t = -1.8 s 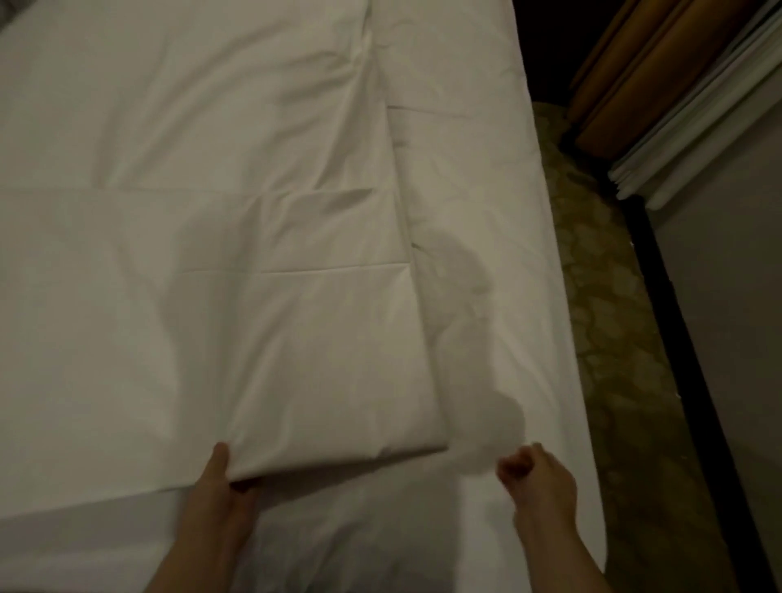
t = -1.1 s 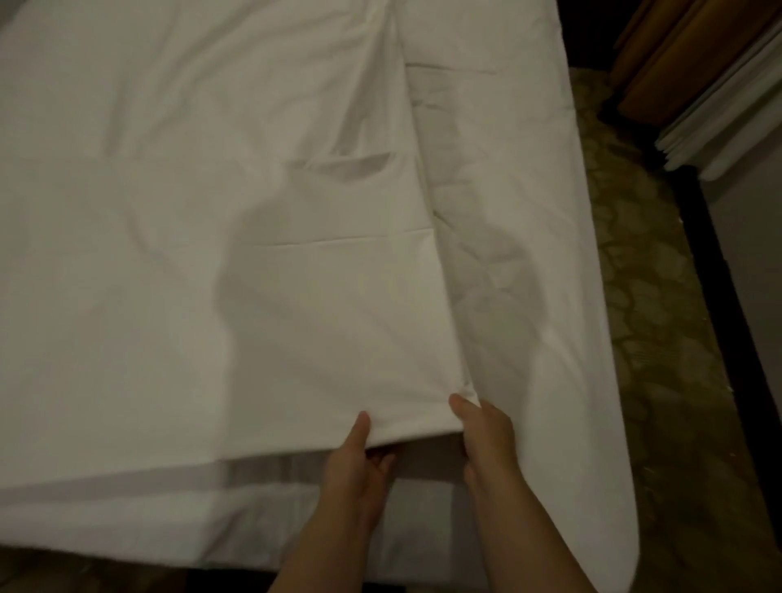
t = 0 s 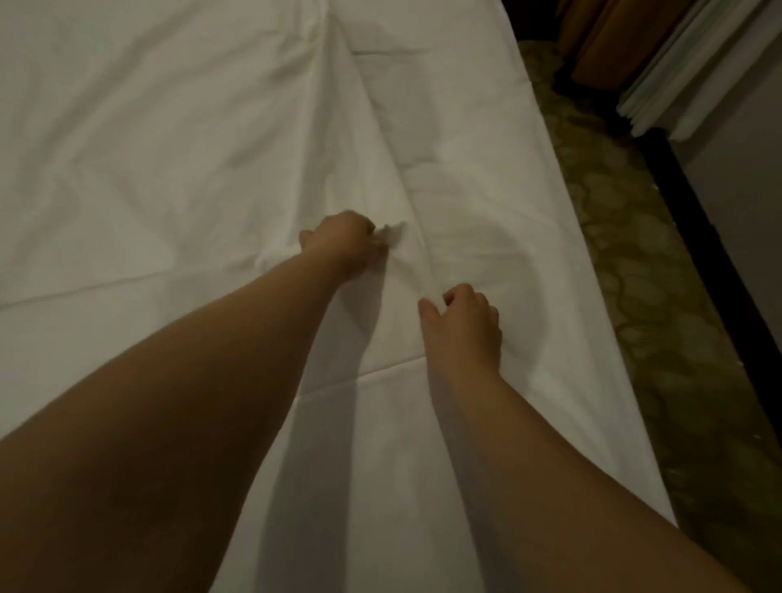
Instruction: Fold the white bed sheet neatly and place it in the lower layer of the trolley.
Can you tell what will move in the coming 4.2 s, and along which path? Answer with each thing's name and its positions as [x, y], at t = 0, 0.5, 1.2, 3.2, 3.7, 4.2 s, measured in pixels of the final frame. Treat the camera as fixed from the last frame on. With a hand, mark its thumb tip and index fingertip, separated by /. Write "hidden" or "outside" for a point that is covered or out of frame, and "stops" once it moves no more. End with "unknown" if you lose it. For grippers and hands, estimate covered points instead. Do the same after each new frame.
white bed sheet: [153, 263] [148, 280] [148, 280] outside outside hidden
left hand: [384, 234]/[369, 232] [382, 286]/[377, 229] outside outside unknown
right hand: [429, 296]/[443, 299] [426, 303]/[434, 273] outside outside unknown

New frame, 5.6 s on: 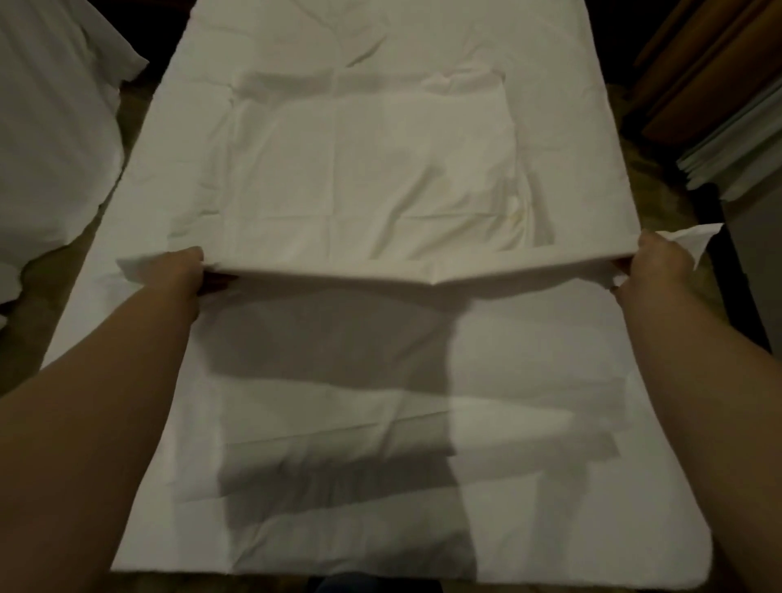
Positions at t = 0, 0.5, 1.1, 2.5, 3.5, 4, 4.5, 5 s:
white bed sheet: [391, 269] [423, 307] stops
left hand: [208, 251]/[203, 255] [305, 304]/[277, 287] [342, 383]/[318, 365] [488, 503]/[480, 453] [315, 304]/[298, 275] [351, 288]/[344, 260] [406, 404]/[404, 371] [312, 523]/[293, 481]
right hand: [633, 230]/[642, 237] [453, 302]/[468, 289] [476, 383]/[482, 364] [588, 448]/[602, 441] [388, 319]/[401, 297] [427, 288]/[424, 265] [439, 375]/[442, 346] [436, 546]/[431, 500]

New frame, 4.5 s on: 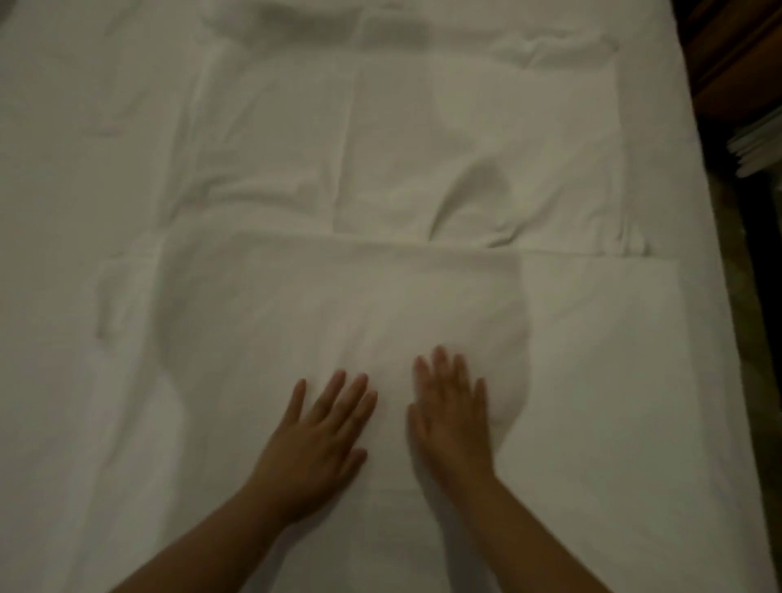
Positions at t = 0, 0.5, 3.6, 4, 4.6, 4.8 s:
white bed sheet: [397, 300] [397, 300] hidden [398, 241] [403, 226] [403, 226]
left hand: [362, 446]/[366, 394] outside/[176, 559] unknown
right hand: [416, 405]/[425, 361] outside unknown

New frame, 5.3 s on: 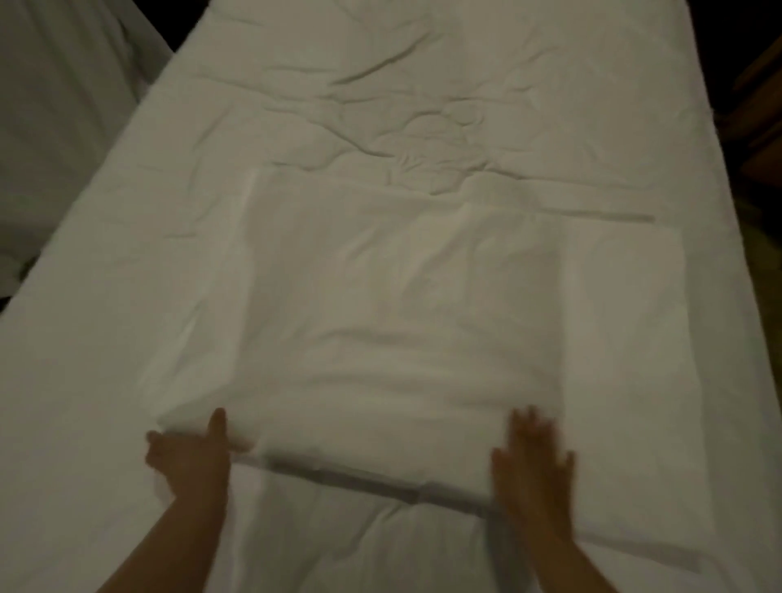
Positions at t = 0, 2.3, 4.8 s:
white bed sheet: [440, 348] [337, 433] [288, 416]
left hand: [221, 412]/[163, 436] [233, 538]/[198, 498] [106, 512]/[188, 515]
right hand: [501, 464]/[517, 429] outside [218, 283]/[241, 276]

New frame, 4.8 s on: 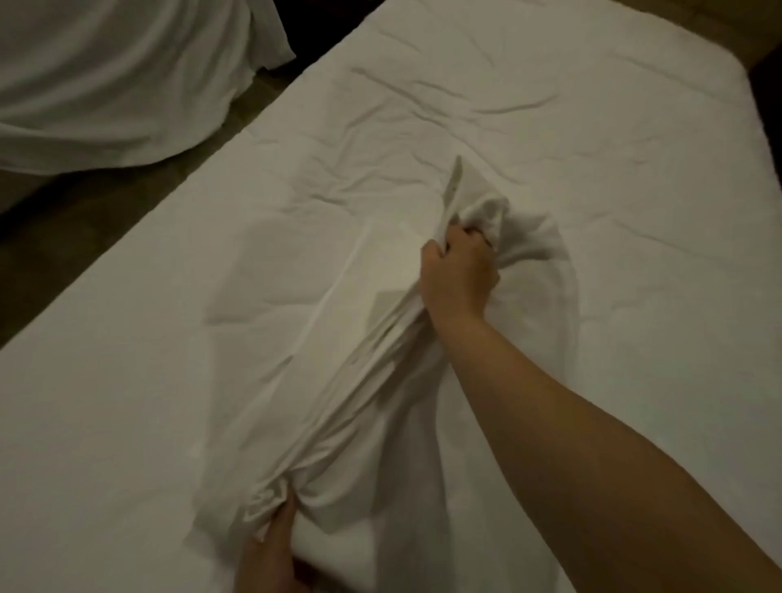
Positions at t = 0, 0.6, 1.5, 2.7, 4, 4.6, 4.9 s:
white bed sheet: [422, 397] [392, 422] [408, 403] [418, 385] [418, 385] [406, 363] [403, 363]
left hand: [229, 451]/[274, 482] [229, 457]/[197, 467] [311, 443]/[292, 400] [287, 433]/[257, 400] [426, 332]/[432, 293] [383, 223]/[375, 211] [382, 226]/[383, 229]
right hand: [435, 243]/[440, 245] [362, 470]/[352, 419] [377, 201]/[381, 213] [283, 398]/[266, 375] [462, 383]/[470, 346] [535, 292]/[556, 281] [532, 309]/[570, 298]

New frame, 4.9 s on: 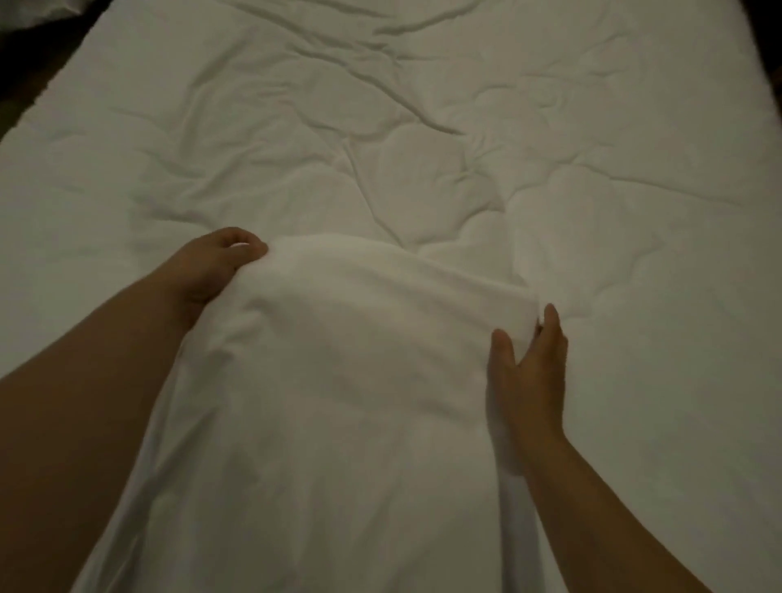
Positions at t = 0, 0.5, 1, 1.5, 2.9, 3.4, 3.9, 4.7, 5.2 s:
white bed sheet: [342, 422] [338, 506] [342, 536] outside hidden hidden hidden hidden hidden
left hand: [266, 247]/[267, 252] [209, 486]/[185, 443] [165, 549]/[150, 486] outside unknown
right hand: [499, 330]/[548, 301] [479, 564]/[501, 516] outside/[501, 518] outside unknown

